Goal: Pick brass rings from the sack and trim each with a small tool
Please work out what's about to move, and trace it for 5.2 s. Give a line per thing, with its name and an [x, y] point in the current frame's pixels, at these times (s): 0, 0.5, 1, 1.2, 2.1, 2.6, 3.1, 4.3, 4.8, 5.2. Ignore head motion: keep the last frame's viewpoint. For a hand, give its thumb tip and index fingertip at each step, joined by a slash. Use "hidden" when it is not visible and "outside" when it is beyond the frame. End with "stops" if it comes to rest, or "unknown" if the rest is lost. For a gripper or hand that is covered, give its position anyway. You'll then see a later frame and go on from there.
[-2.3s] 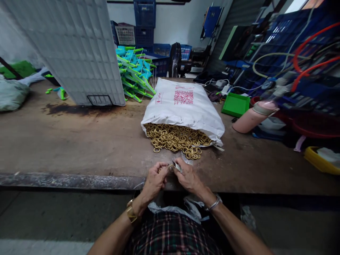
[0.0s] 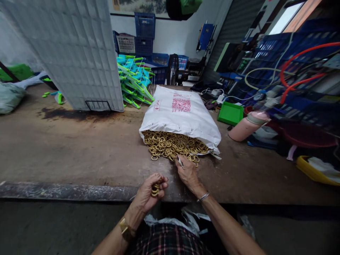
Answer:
small trimming knife with white handle: [180, 161] [178, 168] [176, 173] [174, 176] [170, 183] [180, 164] [181, 165] [175, 173] [171, 183] [168, 183]
handful of brass rings: [156, 188] [155, 180] [153, 184] [154, 187] [158, 194] [160, 199] [157, 193] hidden hidden hidden
brass ring: hidden [167, 171] [165, 180] [166, 180] [167, 180] [167, 182] hidden hidden hidden hidden
left hand: [161, 176]/[161, 178] [164, 176]/[165, 172] [164, 180]/[168, 180] [166, 182]/[167, 185] [167, 180]/[166, 186] [166, 181]/[166, 187] [163, 179]/[162, 180] [167, 179]/[166, 183] [164, 178]/[163, 184] [164, 180]/[163, 186]
right hand: [178, 161]/[175, 161] [168, 169]/[169, 173] [167, 177]/[167, 179] [166, 177]/[169, 184] [174, 189]/[167, 186] [180, 167]/[178, 164] [177, 165]/[176, 168] [167, 174]/[169, 180] [171, 184]/[168, 187] [171, 187]/[165, 186]

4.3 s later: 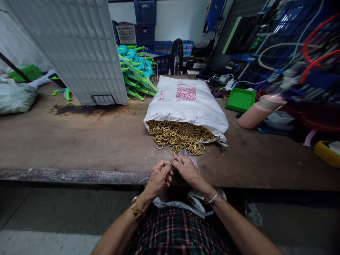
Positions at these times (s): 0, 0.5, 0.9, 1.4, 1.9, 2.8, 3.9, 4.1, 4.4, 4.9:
small trimming knife with white handle: [180, 159] [176, 168] [174, 169] [179, 159] [179, 153] [188, 156] [190, 165] [188, 168] [180, 172] [181, 154]
brass ring: [171, 164] [171, 166] [171, 166] [174, 173] [178, 190] hidden hidden hidden hidden hidden
brass ring: [176, 154] [176, 154] [176, 154] [176, 154] [176, 154] [182, 161] [185, 168] [183, 168] [181, 169] [181, 171]
left hand: [172, 164]/[171, 168] [169, 163]/[169, 169] [170, 165]/[168, 171] [171, 176]/[172, 180] [179, 192]/[179, 196] [179, 187]/[181, 182] [182, 169]/[182, 175] [179, 168]/[179, 174] [178, 168]/[176, 174] [176, 172]/[177, 178]
right hand: [172, 160]/[174, 166] [176, 170]/[173, 172] [176, 172]/[171, 172] [181, 164]/[178, 161] [178, 154]/[180, 152] [183, 159]/[182, 160] [183, 165]/[181, 171] [183, 168]/[182, 173] [183, 176]/[178, 176] [183, 157]/[180, 155]

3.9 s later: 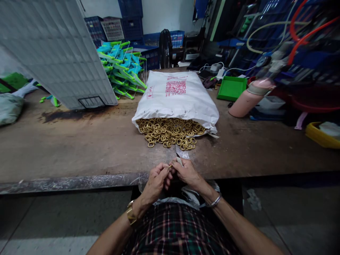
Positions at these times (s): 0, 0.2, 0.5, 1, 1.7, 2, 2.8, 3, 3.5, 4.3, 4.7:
small trimming knife with white handle: [180, 161] [178, 164] [171, 169] [172, 151] [174, 148] [172, 158] [170, 154] [171, 159] [166, 163] [169, 147] [167, 147]
brass ring: [170, 166] [168, 166] [165, 168] [163, 170] [148, 173] hidden hidden hidden hidden hidden hidden
brass ring: hidden hidden hidden hidden [170, 147] [163, 161] [162, 161] [162, 161] [161, 161] [155, 165] hidden
left hand: [170, 167]/[171, 172] [167, 166]/[168, 171] [166, 166]/[166, 171] [163, 170]/[166, 176] [156, 160]/[157, 163] [159, 157]/[161, 158] [160, 160]/[161, 166] [159, 160]/[160, 165] [158, 160]/[159, 166] [155, 161]/[159, 167] [155, 162]/[156, 162]
right hand: [172, 162]/[172, 168] [173, 164]/[172, 170] [174, 173]/[169, 173] [174, 153]/[172, 152] [171, 148]/[171, 151] [166, 157]/[168, 163] [164, 156]/[165, 164] [167, 160]/[166, 165] [169, 167]/[163, 167] [169, 149]/[170, 148] [168, 149]/[168, 149]

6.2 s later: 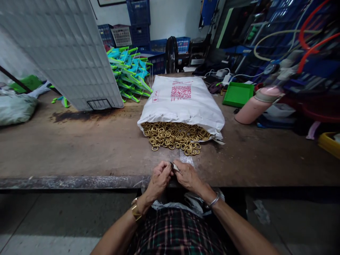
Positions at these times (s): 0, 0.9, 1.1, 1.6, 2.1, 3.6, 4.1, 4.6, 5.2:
small trimming knife with white handle: [175, 167] [176, 143] [174, 138] [181, 151] [177, 160] [177, 165] [173, 174] [176, 162] [175, 150]
brass ring: [172, 165] [159, 167] [157, 166] hidden hidden hidden hidden hidden hidden
brass ring: hidden hidden hidden [176, 148] [167, 162] [168, 172] [170, 173] [172, 176] hidden
left hand: [172, 165]/[171, 170] [161, 164]/[164, 170] [160, 166]/[161, 164] [159, 160]/[160, 163] [165, 160]/[164, 164] [169, 172]/[168, 177] [169, 171]/[168, 174] [169, 176]/[168, 181] [160, 170]/[161, 172]
right hand: [177, 170]/[174, 171] [176, 144]/[176, 142] [174, 140]/[175, 139] [175, 148]/[174, 151] [170, 159]/[169, 163] [170, 166]/[170, 172] [177, 178]/[172, 178] [180, 167]/[177, 165] [175, 152]/[176, 151]

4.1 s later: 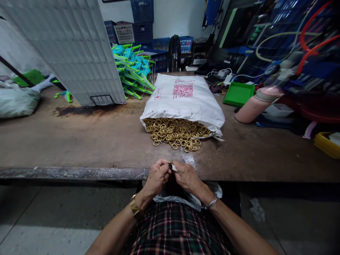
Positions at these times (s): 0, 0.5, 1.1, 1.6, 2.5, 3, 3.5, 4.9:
small trimming knife with white handle: [174, 168] [177, 157] [175, 146] [175, 161] [175, 158] [170, 164] [175, 157] [173, 156]
left hand: [170, 163]/[169, 166] [170, 167]/[169, 172] [162, 162]/[162, 164] [165, 158]/[165, 161] [167, 160]/[167, 165] [166, 160]/[165, 163] [166, 164]/[164, 167] [163, 158]/[165, 160]
right hand: [177, 171]/[172, 171] [180, 161]/[177, 160] [176, 147]/[177, 146] [172, 162]/[170, 159] [169, 158]/[171, 164] [172, 167]/[169, 168] [179, 161]/[177, 159] [166, 155]/[163, 158]

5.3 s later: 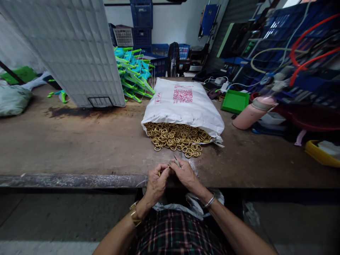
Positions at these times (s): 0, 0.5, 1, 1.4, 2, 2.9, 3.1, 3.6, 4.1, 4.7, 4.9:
small trimming knife with white handle: [177, 161] [177, 161] [173, 170] [173, 170] [171, 172] [190, 155] [190, 157] [181, 159] [177, 161] [174, 170] [173, 170]
brass ring: [169, 166] [170, 168] [169, 167] [169, 167] [168, 167] [164, 173] hidden hidden hidden hidden hidden
brass ring: hidden hidden hidden hidden hidden [187, 156] [186, 157] [172, 167] stops
handful of brass rings: [160, 173] hidden hidden hidden hidden [160, 183] [161, 181] hidden hidden hidden hidden
right hand: [170, 162]/[172, 170] [170, 162]/[172, 171] [173, 172]/[170, 175] [174, 174]/[169, 174] [175, 175]/[169, 172] [191, 157]/[190, 154] [189, 158]/[187, 157] [172, 163]/[173, 163] [169, 163]/[172, 170] [175, 174]/[171, 174] [176, 176]/[170, 173]

